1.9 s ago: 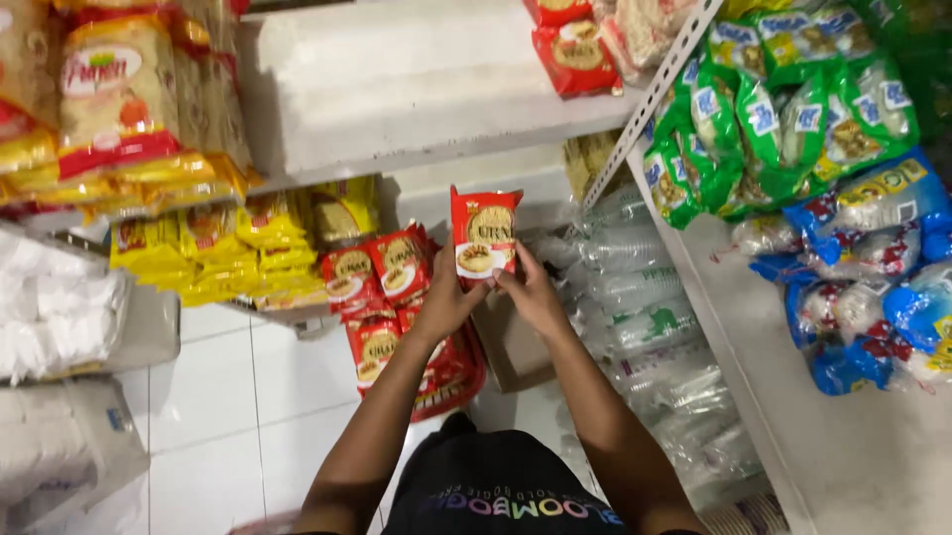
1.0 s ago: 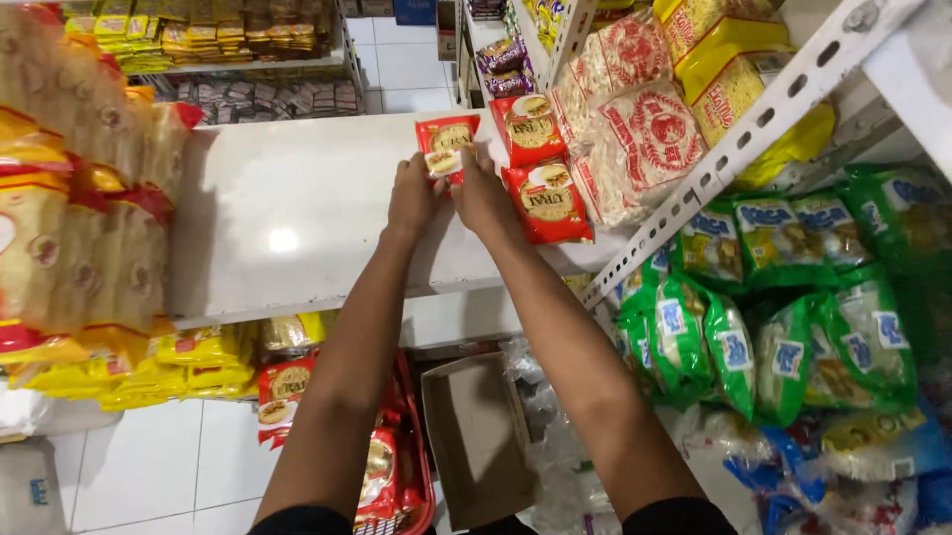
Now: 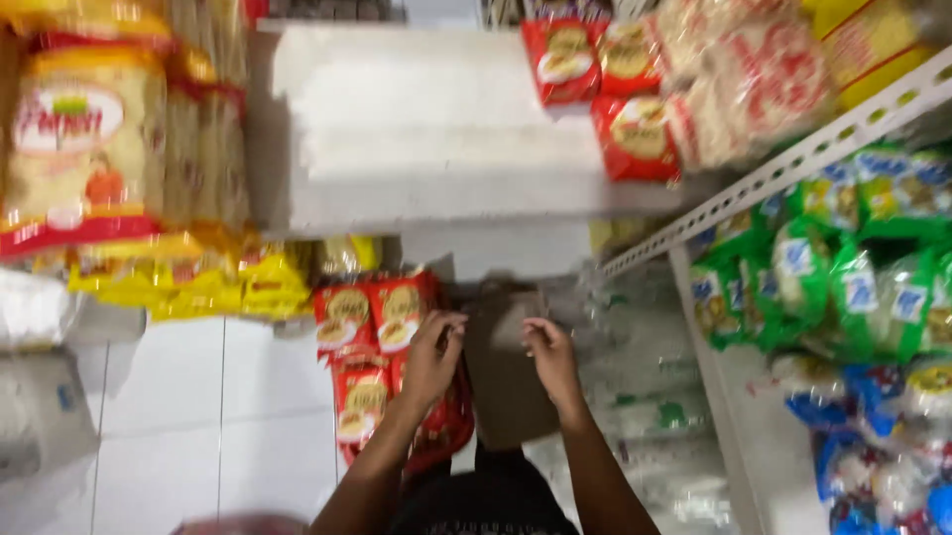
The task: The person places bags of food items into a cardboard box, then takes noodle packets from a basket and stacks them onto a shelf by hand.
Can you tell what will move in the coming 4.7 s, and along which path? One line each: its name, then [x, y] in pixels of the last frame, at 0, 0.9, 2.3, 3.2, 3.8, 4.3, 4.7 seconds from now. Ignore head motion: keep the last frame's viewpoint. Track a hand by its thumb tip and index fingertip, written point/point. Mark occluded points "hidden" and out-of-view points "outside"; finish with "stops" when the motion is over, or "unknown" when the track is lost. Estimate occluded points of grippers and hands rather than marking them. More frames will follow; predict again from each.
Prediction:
red Urai noodle packet: hidden [417, 398] [550, 348] [584, 129] [603, 133] stops
red Urai noodle packet: hidden hidden hidden hidden [441, 354] [432, 390] [437, 409]
left hand: [460, 325]/[465, 316] [366, 422]/[351, 421] [542, 391]/[519, 316] [583, 171]/[551, 122] [496, 301]/[490, 286] [406, 413]/[398, 400] [427, 434]/[420, 418]
right hand: [530, 325]/[522, 321] [438, 424]/[453, 407] [566, 350]/[567, 324] [581, 179]/[596, 151] [556, 280]/[553, 272] [456, 399]/[471, 390] [456, 426]/[456, 422]

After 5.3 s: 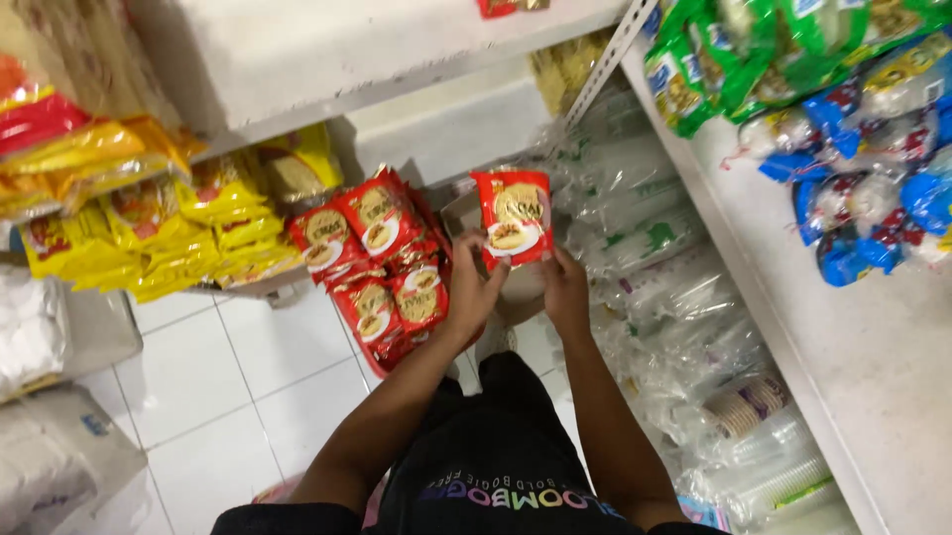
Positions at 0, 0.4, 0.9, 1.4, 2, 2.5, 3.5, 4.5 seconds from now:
red Urai noodle packet: [515, 217] outside outside outside stops
red Urai noodle packet: [378, 218] [378, 218] [378, 218] [378, 218] [378, 218] [374, 236] [486, 144] outside
left hand: [505, 258]/[483, 239] [530, 25]/outside outside [470, 51]/[466, 54] [414, 329]/[414, 323] [392, 279]/[385, 274] [488, 188]/[442, 144] outside
right hand: [545, 253]/[536, 245] [579, 5]/[562, 4] outside [544, 51]/[533, 52] [458, 281]/[460, 279] [402, 245]/[407, 241] [532, 175]/[521, 166] outside

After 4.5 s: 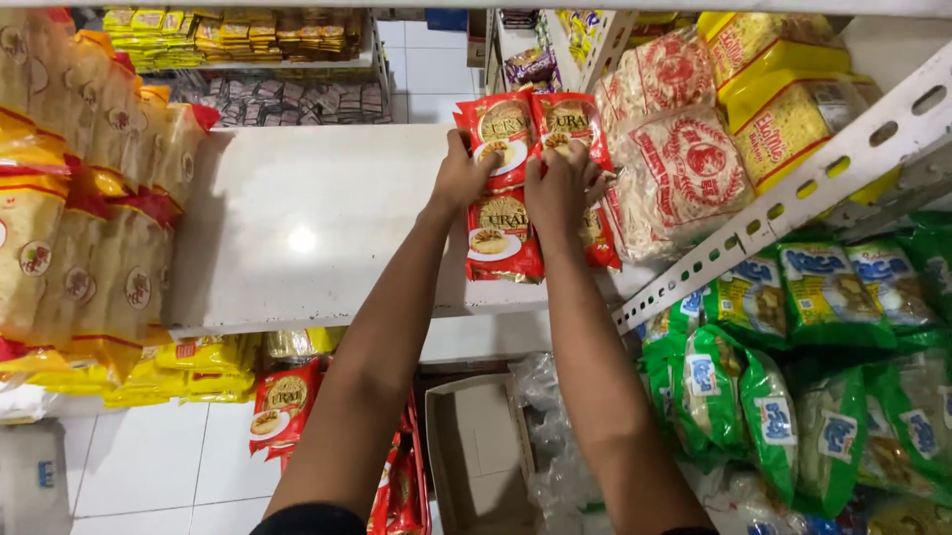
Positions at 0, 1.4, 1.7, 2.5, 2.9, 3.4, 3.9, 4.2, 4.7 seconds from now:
red Urai noodle packet: [500, 137] hidden hidden hidden [527, 144] stops
red Urai noodle packet: hidden [388, 465] [392, 466] [514, 409] [614, 231] [625, 188] [613, 227] stops
left hand: [497, 152]/[467, 133] [368, 506]/[364, 475] [381, 499]/[378, 476] [488, 431]/[488, 380] [594, 238]/[573, 225] [598, 219]/[577, 191] [450, 485]/[455, 472] [334, 492]/[310, 476] [322, 479]/[318, 476]
right hand: [532, 157]/[543, 157] [395, 486]/[408, 485] [406, 495]/[410, 498] [545, 451]/[538, 441] [638, 262]/[647, 245] [625, 259]/[649, 241] [499, 439]/[494, 438] [408, 471]/[410, 471] [337, 480]/[350, 475]

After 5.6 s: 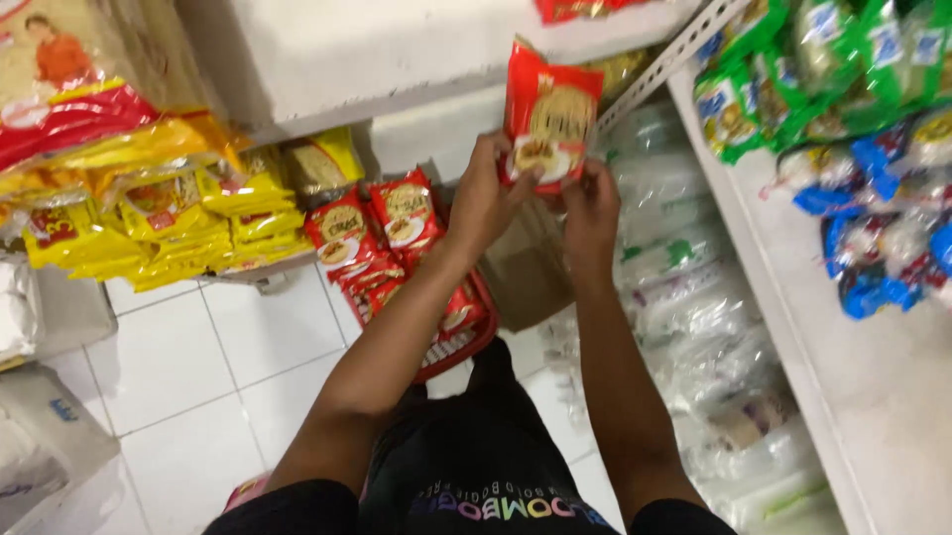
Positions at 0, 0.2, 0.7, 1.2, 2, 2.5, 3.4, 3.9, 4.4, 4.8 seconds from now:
red Urai noodle packet: [549, 122] outside outside outside stops
red Urai noodle packet: [454, 308] [454, 308] [454, 308] [454, 308] [424, 291] [477, 338] outside outside outside outside
left hand: [535, 170]/[507, 149] [584, 33]/[549, 18] outside [510, 266]/[504, 261] [422, 338]/[418, 336] [465, 339]/[466, 326] outside outside outside [421, 310]/[424, 304]
right hand: [570, 173]/[569, 165] [619, 36]/[611, 27] outside [517, 263]/[512, 263] [449, 303]/[448, 303] [496, 368]/[497, 371] outside outside [643, 23]/[640, 12] [476, 287]/[470, 287]

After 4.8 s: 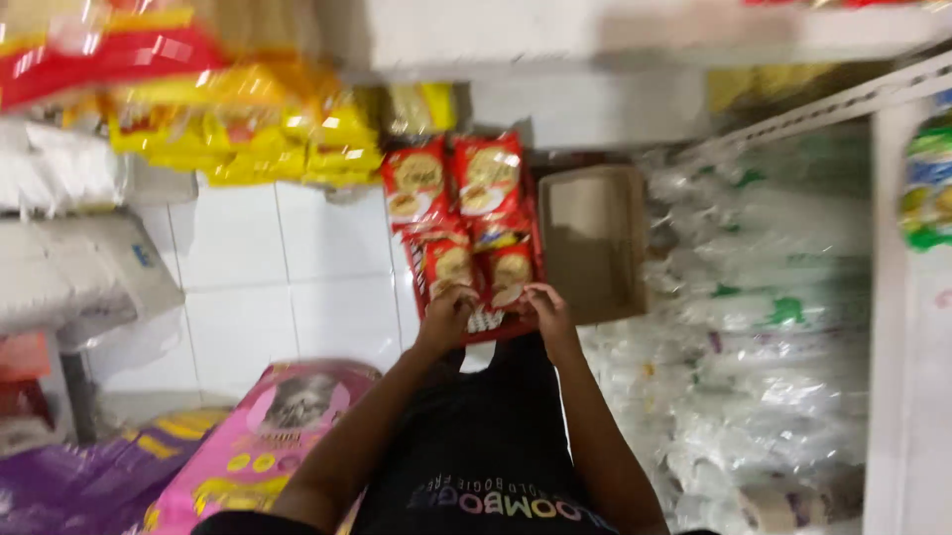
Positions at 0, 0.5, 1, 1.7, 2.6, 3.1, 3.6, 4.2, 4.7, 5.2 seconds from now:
red Urai noodle packet: [449, 267] [454, 269] [491, 301] outside outside outside stops
red Urai noodle packet: [510, 273] [510, 273] [510, 273] [510, 273] [510, 273] [510, 273] [510, 273] [508, 285] [574, 303] outside
left hand: [469, 297]/[474, 291] [444, 304]/[438, 296] [472, 327]/[469, 323] outside outside [617, 139]/[621, 121] [462, 322]/[463, 320] [490, 312]/[492, 312] [544, 314]/[550, 292] outside
right hand: [534, 288]/[527, 284] [469, 289]/[479, 289] [511, 320]/[516, 309] outside outside [749, 196]/[723, 196] [494, 318]/[492, 319] [522, 292]/[526, 293] [595, 327]/[592, 320] outside

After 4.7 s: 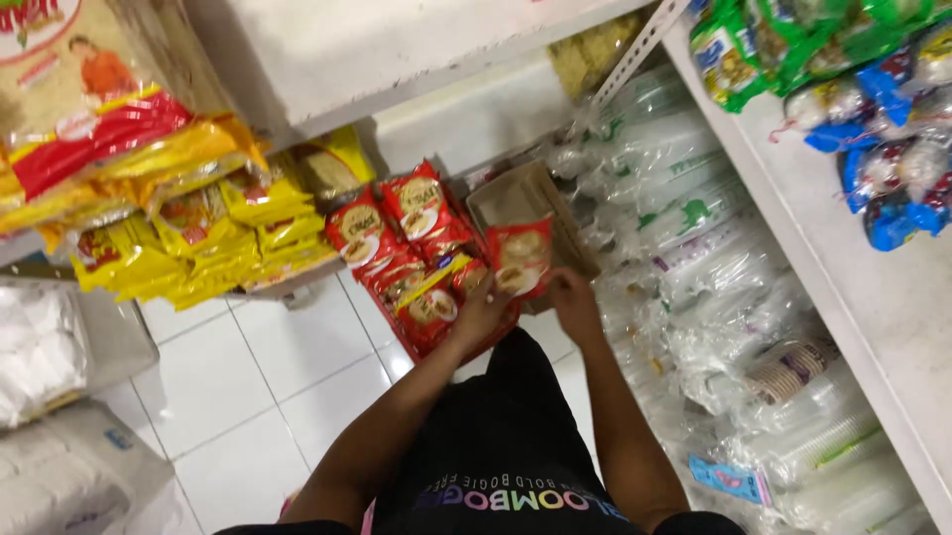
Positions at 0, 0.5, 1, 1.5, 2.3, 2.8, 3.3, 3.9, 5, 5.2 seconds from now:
red Urai noodle packet: [521, 260] outside outside outside outside outside outside outside outside hidden
red Urai noodle packet: [430, 309] [430, 309] [430, 309] [430, 309] [436, 304] [445, 317] [513, 208] outside outside hidden
left hand: [508, 296]/[506, 279] outside outside [545, 219]/[542, 210] [444, 335]/[435, 322] [455, 338]/[455, 356] [510, 228]/[503, 219] outside [511, 152]/[504, 139] [480, 277]/[476, 271]
right hand: [550, 282]/[546, 279] outside outside [557, 186]/[551, 185] [435, 296]/[461, 286] [466, 317]/[472, 311] [530, 260]/[543, 230] outside [563, 162]/[565, 175] [534, 250]/[538, 260]

